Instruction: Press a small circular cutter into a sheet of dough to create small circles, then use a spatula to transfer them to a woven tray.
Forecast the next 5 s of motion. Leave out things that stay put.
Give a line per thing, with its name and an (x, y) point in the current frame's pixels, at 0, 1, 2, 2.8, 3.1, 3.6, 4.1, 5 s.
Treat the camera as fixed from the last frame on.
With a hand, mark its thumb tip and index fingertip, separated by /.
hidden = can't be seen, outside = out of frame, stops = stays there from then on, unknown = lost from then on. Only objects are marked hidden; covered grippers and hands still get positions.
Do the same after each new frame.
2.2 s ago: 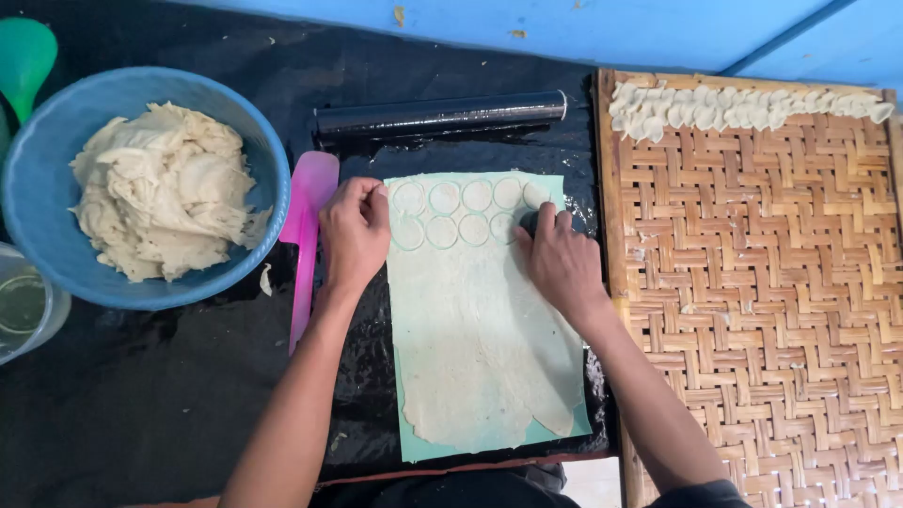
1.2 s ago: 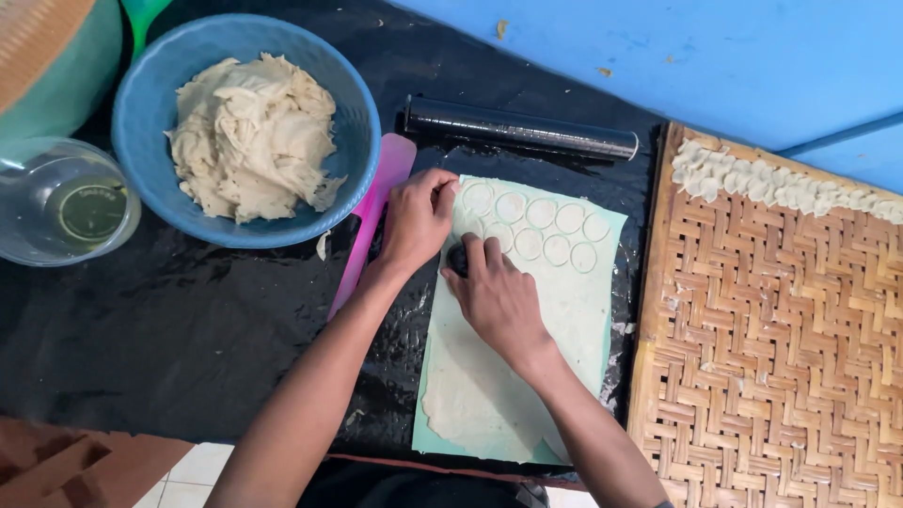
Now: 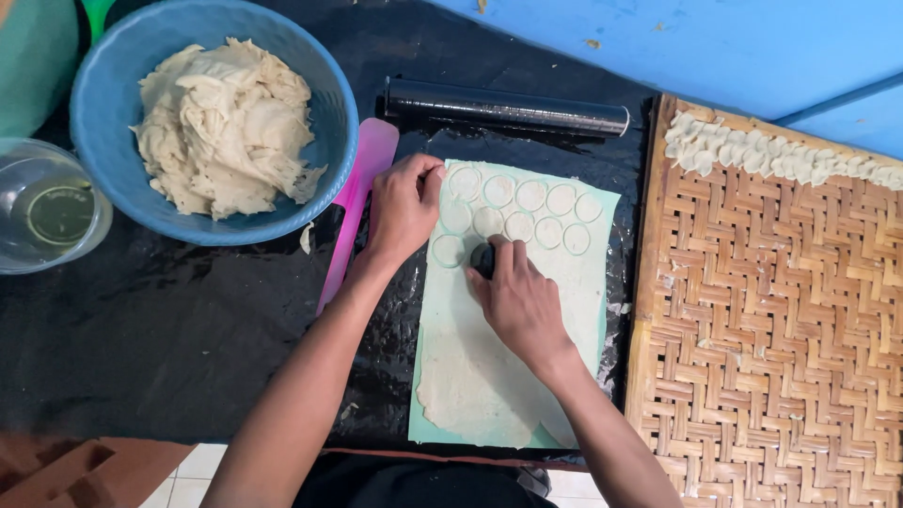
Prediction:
small black circular cutter: (483, 258) (510, 249) (518, 255) (541, 257) (539, 257) (577, 263) (569, 268) (597, 259)
right hand: (469, 272)/(496, 243) (495, 258)/(522, 238) (509, 260)/(531, 248) (525, 261)/(558, 256) (524, 265)/(555, 253) (559, 270)/(591, 253) (556, 271)/(585, 270) (581, 261)/(612, 269)

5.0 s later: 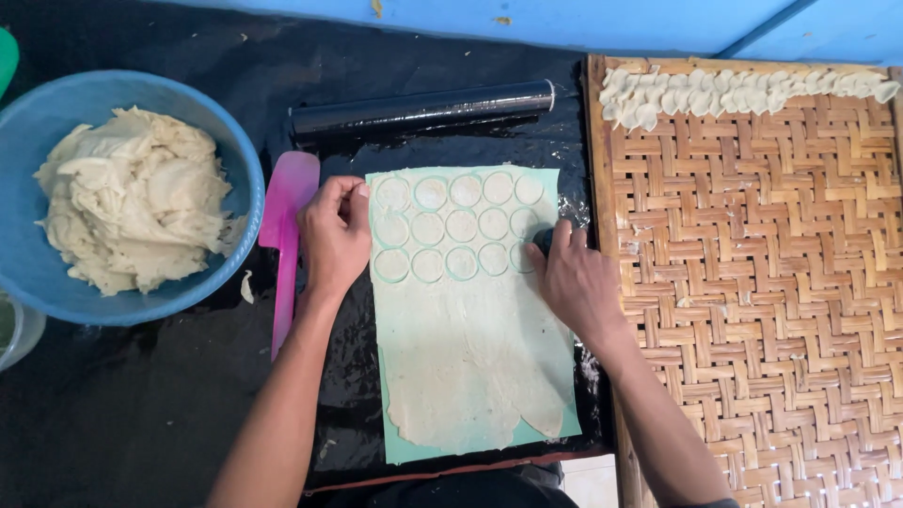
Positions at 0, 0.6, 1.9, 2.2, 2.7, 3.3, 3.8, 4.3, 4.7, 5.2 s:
small black circular cutter: (545, 240) (582, 195) (398, 276) (398, 273) (394, 274) (407, 305) (407, 306) (435, 270) (434, 269) (465, 255)
green mat with rolled dough sheet: (471, 310) (473, 311) (473, 276) (475, 277) stops
left hand: (365, 188)/(361, 190) (362, 190)/(362, 188) (352, 159)/(362, 147) (356, 162)/(365, 149) (357, 164)/(363, 153) (354, 163)/(363, 150) (356, 165)/(364, 152) (358, 164)/(365, 151) (363, 167)/(367, 154) (366, 170)/(368, 155)
right hand: (529, 246)/(564, 246) (580, 191)/(592, 195) (385, 293)/(408, 252) (375, 287)/(409, 263) (383, 285)/(415, 261) (388, 324)/(424, 299) (391, 324)/(422, 296) (424, 288)/(446, 253) (421, 283)/(448, 262) (449, 271)/(477, 246)

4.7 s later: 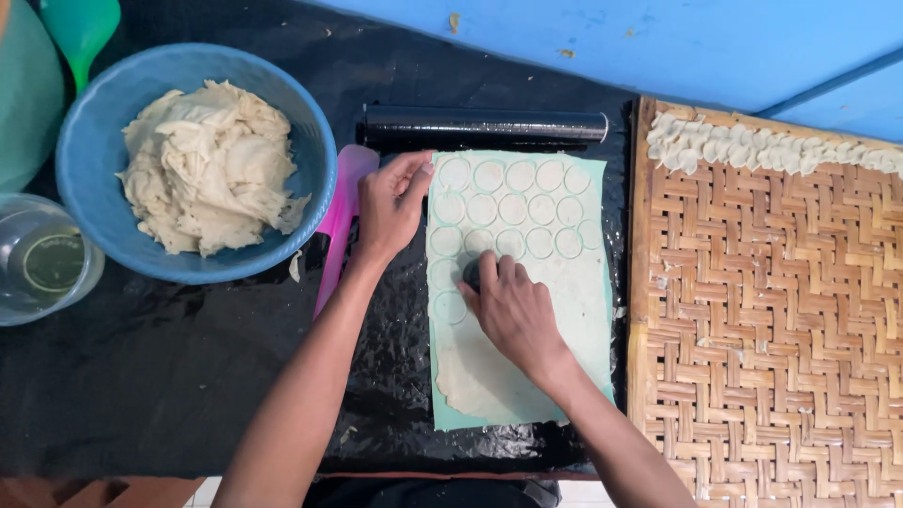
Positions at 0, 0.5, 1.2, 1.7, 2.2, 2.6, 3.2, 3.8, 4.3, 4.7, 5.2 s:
small black circular cutter: (476, 272) (508, 264) (505, 276) (535, 270) (544, 276) (537, 273) (584, 276) (554, 261) (553, 262) (589, 261) (578, 254)
green mat with rolled dough sheet: (518, 288) (519, 287) (516, 289) (518, 289) (518, 288) (515, 290) (517, 292) (498, 280) stops
left hand: (428, 166)/(432, 155) (429, 169)/(433, 156) (427, 173)/(430, 159) (426, 169)/(427, 168) (426, 167)/(428, 168) (425, 165)/(428, 168) (427, 169)/(425, 171) (407, 159)/(407, 163) stops
right hand: (460, 284)/(490, 268) (491, 277)/(519, 257) (492, 284)/(521, 270) (518, 276)/(546, 264) (530, 288)/(555, 262) (519, 284)/(550, 271) (570, 279)/(595, 268) (541, 271)/(569, 256) (544, 260)/(574, 256) (577, 267)/(602, 246) (560, 257)/(592, 252)

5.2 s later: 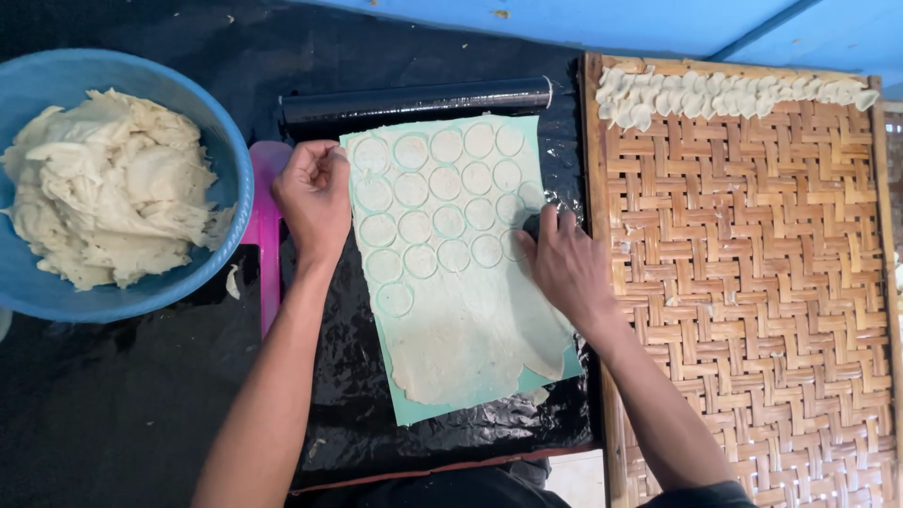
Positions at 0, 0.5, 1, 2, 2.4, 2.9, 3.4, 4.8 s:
small black circular cutter: (535, 227) (521, 392) (497, 373) (424, 267) (473, 267) (456, 263) (463, 261) (538, 259)
green mat with rolled dough sheet: (454, 264) (460, 269) (457, 244) stops
left hand: (339, 149)/(341, 154) (338, 152)/(342, 154) (329, 145)/(330, 113) (345, 152)/(327, 115) (348, 154)/(331, 119) stops
right hand: (516, 233)/(549, 223) (510, 406)/(524, 378) (482, 385)/(507, 353) (405, 280)/(441, 259) (456, 277)/(486, 252) (441, 275)/(473, 260) (452, 273)/(479, 253) (521, 269)/(552, 244)

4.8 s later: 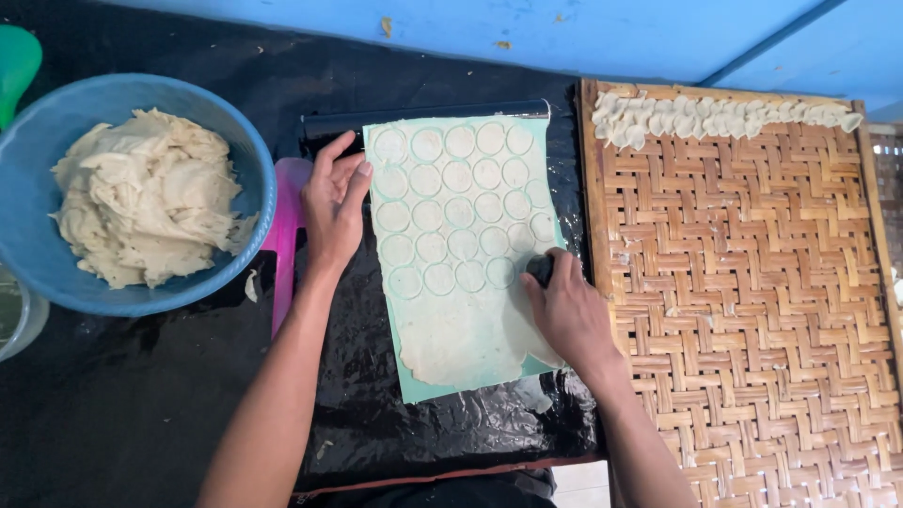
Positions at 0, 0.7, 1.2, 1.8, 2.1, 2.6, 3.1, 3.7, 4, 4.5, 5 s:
small black circular cutter: (540, 268) (526, 266) (576, 279) (553, 257) (549, 253) (579, 281) (484, 395) (412, 293) (407, 288) (408, 288) (420, 323)
green mat with rolled dough sheet: (467, 254) (468, 255) (469, 256) (468, 254) (464, 249) (464, 250) (470, 237) (468, 224) stops
right hand: (524, 278)/(553, 255) (509, 268)/(546, 262) (562, 282)/(589, 266) (539, 266)/(565, 241) (535, 258)/(564, 252) (567, 284)/(583, 279) (474, 405)/(496, 370) (398, 310)/(422, 276) (392, 299)/(429, 272) (395, 301)/(429, 272) (401, 342)/(430, 311)

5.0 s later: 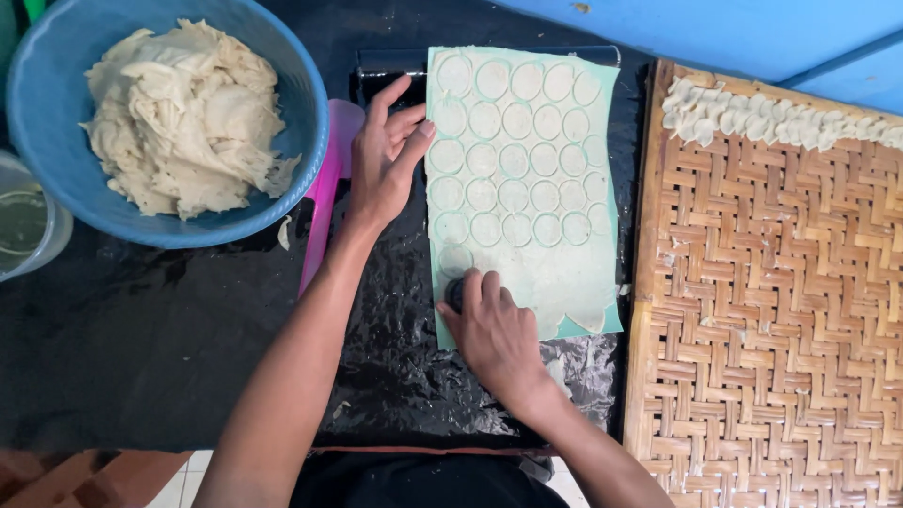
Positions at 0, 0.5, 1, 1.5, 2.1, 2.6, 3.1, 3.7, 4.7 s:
small black circular cutter: (457, 292) (456, 291) (492, 260) (485, 258) (492, 248) (540, 260) (500, 251) (494, 249) (536, 260)
green mat with rolled dough sheet: (521, 198) (522, 195) (524, 199) (524, 199) (530, 197) (520, 198) (500, 186) stops
left hand: (428, 127)/(408, 79) (430, 127)/(409, 80) (429, 124)/(410, 79) (429, 127)/(409, 78) (429, 129)/(439, 128) (428, 127)/(429, 128) (408, 111)/(408, 114) stops
right hand: (436, 309)/(468, 282) (436, 307)/(468, 281) (478, 274)/(506, 246) (468, 267)/(499, 248) (474, 254)/(509, 243) (523, 261)/(553, 250) (486, 265)/(512, 238) (481, 253)/(516, 244) (534, 282)/(545, 233)

